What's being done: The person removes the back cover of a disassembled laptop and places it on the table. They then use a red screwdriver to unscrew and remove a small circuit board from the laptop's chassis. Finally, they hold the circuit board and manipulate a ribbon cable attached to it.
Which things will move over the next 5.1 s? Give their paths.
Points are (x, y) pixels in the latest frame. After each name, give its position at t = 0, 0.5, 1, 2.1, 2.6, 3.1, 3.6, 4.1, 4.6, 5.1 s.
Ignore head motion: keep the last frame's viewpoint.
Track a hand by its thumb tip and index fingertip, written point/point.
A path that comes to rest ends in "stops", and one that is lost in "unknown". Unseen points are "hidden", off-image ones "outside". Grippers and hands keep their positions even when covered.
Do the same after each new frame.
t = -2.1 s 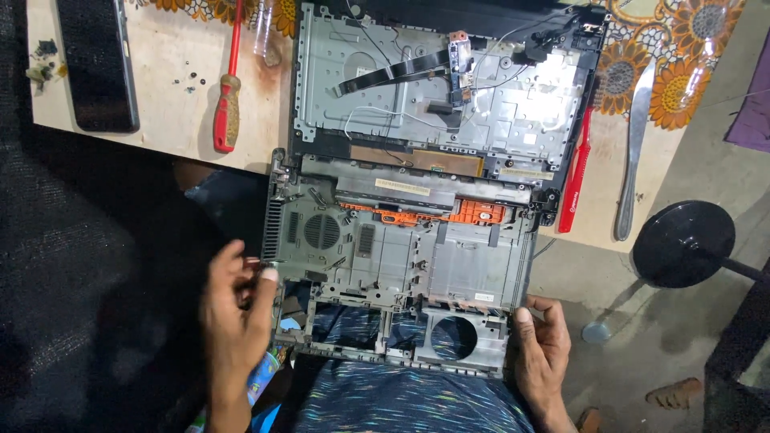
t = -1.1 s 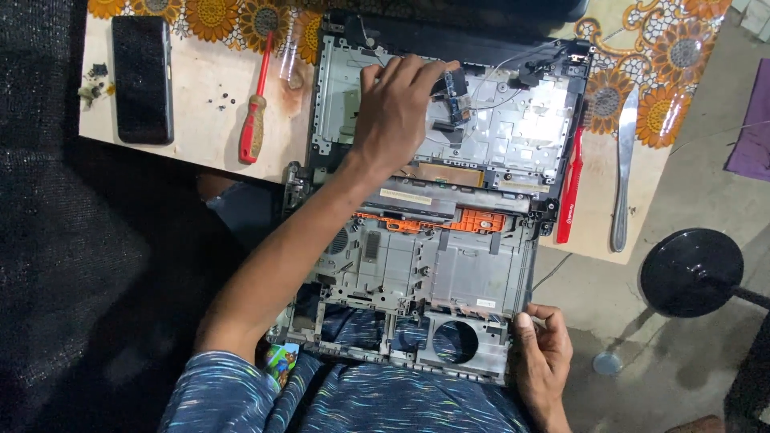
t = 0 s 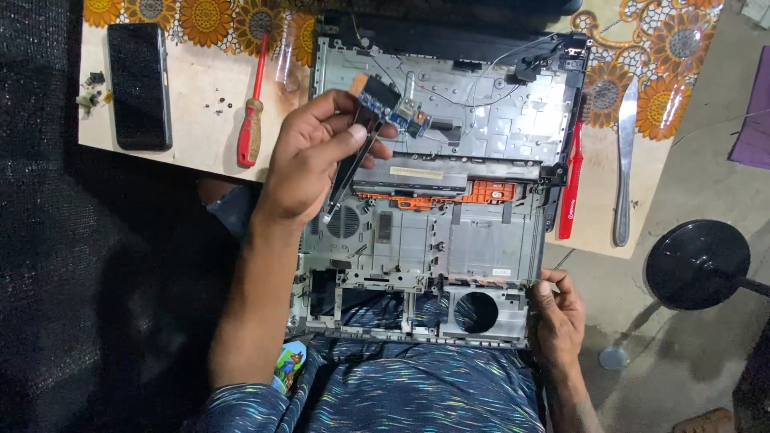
gray laptop bottom chassis with orange latch: (420, 244) (419, 235) (410, 222) stops
small blue circuit board with ribbon cables: (392, 106) (401, 184) (462, 278) (464, 275) (448, 275) (450, 273) (448, 276) (442, 285) (410, 274) (465, 272)
left hand: (366, 129)/(372, 115) (367, 205)/(382, 174) (437, 277)/(454, 267) (431, 289)/(432, 271) (420, 292)/(423, 274) (414, 290)/(421, 271) (418, 294)/(425, 274) (413, 286)/(424, 270) (384, 267)/(393, 250) (445, 261)/(460, 248)
right hand: (544, 286)/(534, 278) (537, 278)/(530, 271) (553, 280)/(572, 270) (469, 290)/(484, 281) (458, 286)/(464, 280) (460, 283)/(467, 279) (456, 290)/(462, 288) (441, 313)/(446, 301) (413, 347)/(416, 295) (483, 332)/(488, 329)

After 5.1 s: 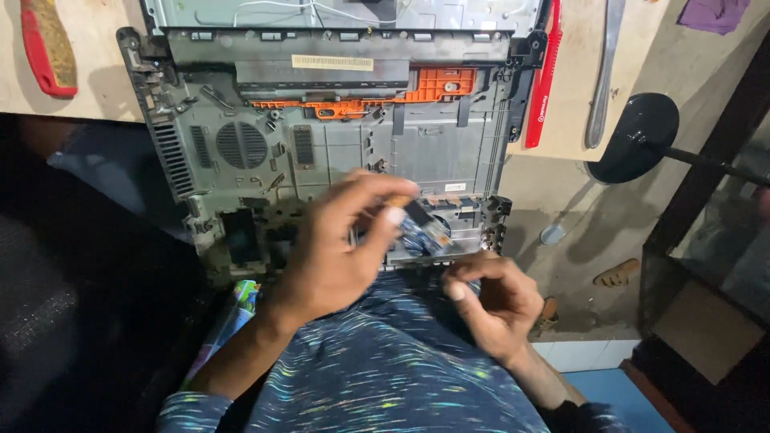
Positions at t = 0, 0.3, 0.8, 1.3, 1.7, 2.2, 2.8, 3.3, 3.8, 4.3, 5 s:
small blue circuit board with ribbon cables: (423, 224) (478, 245) (493, 258) (491, 244) (535, 252) (502, 238) (497, 234) (508, 229) (503, 230) stops
left hand: (396, 213)/(414, 192) (463, 227)/(487, 211) (477, 231)/(500, 218) (473, 274)/(481, 283) (397, 272)/(410, 277) (440, 267)/(450, 239) (462, 253)/(480, 244) (493, 226)/(507, 209) (514, 204)/(520, 197) (506, 203)/(516, 195) (504, 211)/(511, 205)
right hand: (452, 285)/(456, 280) (472, 280)/(505, 272) (477, 294)/(506, 273) (482, 277)/(502, 261) (520, 272)/(541, 263) (497, 264)/(517, 246) (495, 253)/(514, 238) (496, 251)/(512, 236) (491, 251)/(508, 230) (496, 252)/(506, 227) (501, 265)/(500, 231)

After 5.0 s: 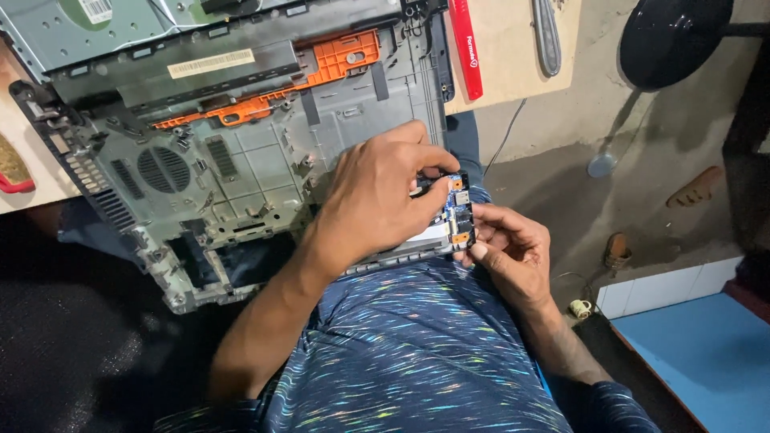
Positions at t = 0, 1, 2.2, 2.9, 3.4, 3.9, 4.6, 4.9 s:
gray laptop bottom chassis with orange latch: (261, 153) (265, 151) (385, 189) (109, 273) (330, 197) (283, 158) (272, 153) (270, 143)
small blue circuit board with ribbon cables: (457, 213) (460, 211) (547, 314) outside (511, 398) (463, 219) (457, 209) (456, 198)
left hand: (442, 186)/(452, 177) (450, 178)/(457, 169) (562, 275)/(556, 272) unknown
right hand: (475, 248)/(470, 210) (467, 246)/(466, 209) (533, 370)/(550, 302) outside outside/(510, 339) (464, 248)/(471, 215) (471, 239)/(473, 202) (465, 226)/(482, 175)

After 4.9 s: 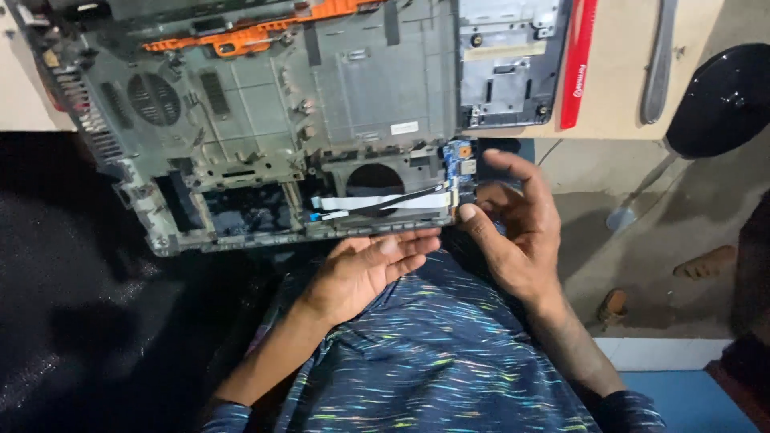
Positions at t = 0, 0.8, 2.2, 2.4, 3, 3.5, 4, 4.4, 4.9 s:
gray laptop bottom chassis with orange latch: (265, 93) (278, 99) stops
small blue circuit board with ribbon cables: (461, 178) (452, 183) (449, 178) (447, 179) (437, 171) (447, 181) (471, 216) (465, 219) (457, 237)
left hand: (399, 247)/(430, 238) (396, 232)/(413, 228) (398, 229)/(401, 229) (398, 228)/(409, 228) (397, 227)/(435, 235) (396, 232)/(413, 205) stops
right hand: (466, 210)/(493, 154) (421, 204)/(425, 159) (460, 215)/(466, 208) (467, 188)/(463, 157) (442, 182)/(437, 126) (467, 203)/(468, 174) (500, 224)/(497, 216) (505, 226)/(494, 223) (510, 246)/(493, 259)

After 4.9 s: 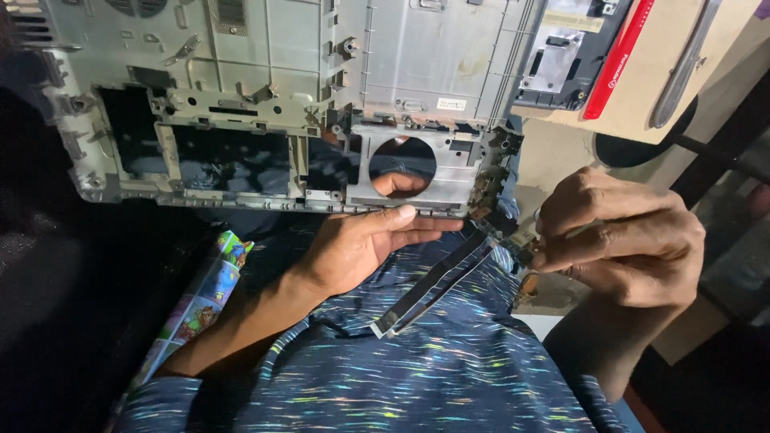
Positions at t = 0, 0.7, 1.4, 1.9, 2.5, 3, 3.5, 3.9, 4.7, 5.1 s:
small blue circuit board with ribbon cables: (510, 241) (518, 211) (496, 185) (492, 184) (494, 181) (492, 182) (496, 179) (497, 181) (497, 174) (493, 173)
left hand: (413, 211)/(429, 189) (412, 214)/(431, 190) (412, 214)/(430, 191) (414, 211)/(437, 219) (412, 214)/(434, 217) (410, 213)/(405, 207) (411, 211)/(415, 201) (413, 212)/(428, 218) (410, 212)/(446, 204) (408, 211)/(446, 207)
right hand: (564, 260)/(538, 268) (563, 218)/(558, 219) (509, 161)/(520, 154) (504, 153)/(522, 148) (507, 153)/(516, 143) (505, 152)/(521, 138) (489, 217)/(514, 128) (494, 213)/(513, 137) (495, 173)/(509, 133) (494, 169)/(502, 138)

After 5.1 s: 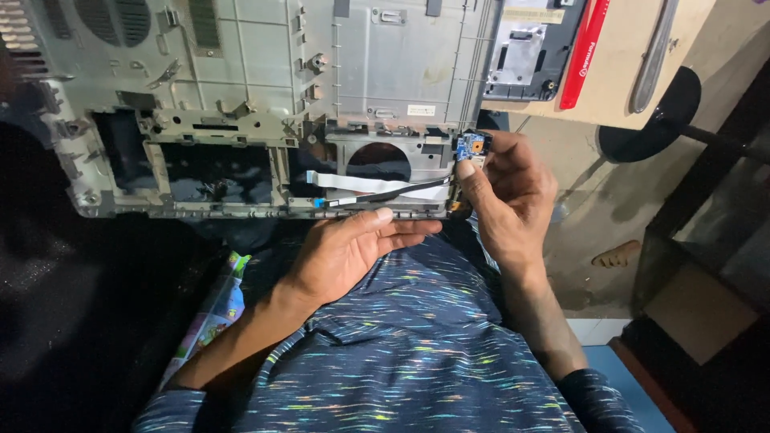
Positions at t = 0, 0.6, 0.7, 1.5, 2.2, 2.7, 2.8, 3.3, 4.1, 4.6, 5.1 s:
gray laptop bottom chassis with orange latch: (269, 47) (272, 45) (270, 44) (267, 43) (265, 44) (259, 38) (262, 45) (270, 51) (266, 41) (222, 50) outside
small blue circuit board with ribbon cables: (467, 171) (469, 170) (466, 170) (467, 169) (464, 169) (463, 167) (462, 170) (459, 172) (461, 164) (449, 177) (302, 190)
left hand: (386, 211)/(425, 205) (390, 210)/(426, 210) (390, 209)/(426, 209) (391, 191)/(418, 210) (390, 178)/(414, 200) (406, 215)/(407, 213) (390, 226)/(394, 217) (311, 239)/(343, 229) (267, 206)/(288, 197) (247, 224)/(252, 221) (64, 271)/(67, 249)
right hand: (467, 166)/(474, 136) (467, 169)/(463, 151) (467, 170)/(461, 154) (446, 204)/(461, 152) (456, 202)/(451, 163) (457, 196)/(453, 163) (458, 197)/(454, 164) (453, 204)/(444, 182) (454, 199)/(447, 162) (448, 220)/(435, 176) (307, 242)/(285, 170)

